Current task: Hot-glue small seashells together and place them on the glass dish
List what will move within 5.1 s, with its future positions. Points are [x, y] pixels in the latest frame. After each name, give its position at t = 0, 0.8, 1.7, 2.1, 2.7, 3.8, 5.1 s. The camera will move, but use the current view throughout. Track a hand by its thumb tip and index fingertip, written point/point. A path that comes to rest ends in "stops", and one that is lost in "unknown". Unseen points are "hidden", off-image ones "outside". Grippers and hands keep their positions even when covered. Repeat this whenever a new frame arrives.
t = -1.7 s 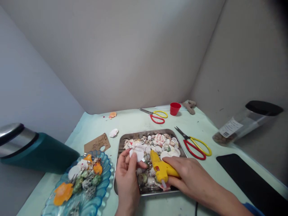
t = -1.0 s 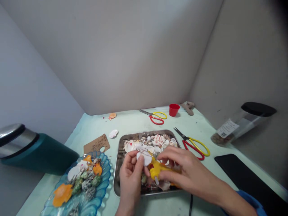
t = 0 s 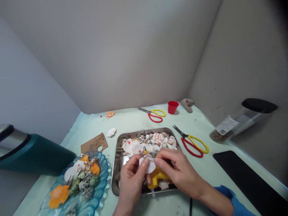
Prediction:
white scallop shell with metal clip: [148, 164] [150, 165] [150, 166] [148, 163] [150, 164] [152, 168] [154, 168]
left hand: [149, 159]/[149, 163] [151, 160]/[148, 166] [150, 161]/[151, 164] [149, 160]/[148, 158] [151, 164]/[148, 159] [151, 164]/[152, 161] [149, 163]/[150, 163]
right hand: [156, 159]/[161, 170] [157, 160]/[164, 173] [157, 161]/[165, 174] [154, 164]/[160, 172] [159, 165]/[160, 172] [160, 167]/[166, 175] [162, 161]/[167, 172]

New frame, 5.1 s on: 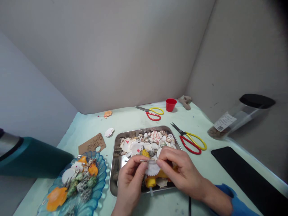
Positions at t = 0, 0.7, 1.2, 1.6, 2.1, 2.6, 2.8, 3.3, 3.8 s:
white scallop shell with metal clip: [152, 167] [150, 161] [150, 161] [151, 161] [152, 164] [152, 165] [152, 165] [153, 166] [152, 157]
left hand: [146, 163]/[147, 162] [147, 161]/[147, 158] [145, 160]/[148, 159] [147, 161]/[148, 156] [148, 162]/[149, 160] [146, 161]/[148, 158] [147, 162]/[148, 160] [149, 163]/[150, 162] [148, 159]/[145, 151]
right hand: [159, 161]/[165, 171] [157, 160]/[159, 168] [157, 160]/[159, 169] [156, 162]/[162, 171] [159, 158]/[160, 165] [159, 159]/[161, 167] [159, 159]/[162, 167] [159, 159]/[162, 166] [158, 157]/[161, 164]

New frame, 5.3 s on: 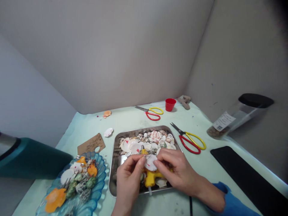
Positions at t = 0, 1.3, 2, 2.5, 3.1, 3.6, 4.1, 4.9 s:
yellow hot glue gun: [151, 175] [151, 175] [151, 175] [153, 176] [173, 149] [168, 153] [165, 157] [163, 157]
white scallop shell with metal clip: [151, 163] [150, 164] [145, 155] [141, 165] [141, 157] [140, 151] stops
left hand: [145, 159]/[146, 159] [146, 160]/[148, 158] [141, 156]/[139, 157] [138, 165]/[135, 166] [137, 154]/[135, 159] [138, 147]/[137, 149] [136, 147]/[133, 150] [137, 148]/[136, 152]
right hand: [157, 162]/[164, 171] [155, 165]/[162, 173] [155, 166]/[159, 169] [160, 176]/[159, 171] [168, 162]/[165, 158] [161, 167]/[159, 165] [161, 167]/[158, 160] [159, 167]/[159, 169]

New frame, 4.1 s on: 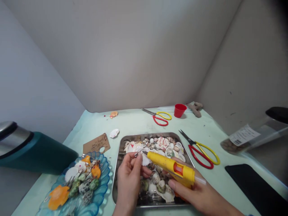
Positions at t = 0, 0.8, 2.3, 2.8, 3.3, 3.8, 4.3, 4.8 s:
right hand: [170, 180]/[166, 171] [168, 180]/[167, 181] [169, 178]/[168, 179] [169, 178]/[168, 179] [169, 178]/[168, 180] [169, 180]/[169, 180] [169, 179]/[167, 179] [169, 178]/[170, 181]

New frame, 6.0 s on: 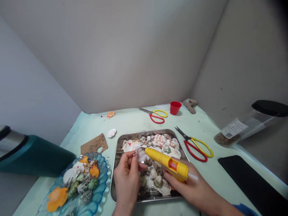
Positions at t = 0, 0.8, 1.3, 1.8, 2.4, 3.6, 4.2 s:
yellow hot glue gun: [171, 164] [170, 167] [170, 167] [169, 167] [169, 167] [169, 170] [169, 171]

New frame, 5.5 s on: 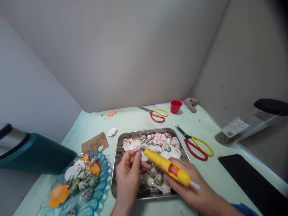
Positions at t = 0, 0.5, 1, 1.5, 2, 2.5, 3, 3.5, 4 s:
yellow hot glue gun: [170, 168] [170, 169] [171, 166] [169, 168] [160, 167] [164, 175] stops
white scallop shell with metal clip: [144, 156] [144, 156] [144, 154] [141, 154] [144, 154] [157, 163] [159, 163] [158, 166] [159, 166]
left hand: [141, 152]/[140, 154] [141, 151]/[140, 153] [140, 151]/[139, 152] [137, 151]/[136, 152] [139, 153]/[137, 152] [153, 160]/[152, 161] [158, 163]/[155, 163] [158, 164]/[154, 164] [157, 164]/[154, 161]
right hand: [167, 175]/[170, 179] [168, 176]/[171, 180] [167, 174]/[170, 177] [169, 177]/[172, 179] [167, 176]/[164, 167] [168, 155]/[165, 153] [167, 156]/[168, 162] [167, 159]/[169, 165] [167, 159]/[169, 165]

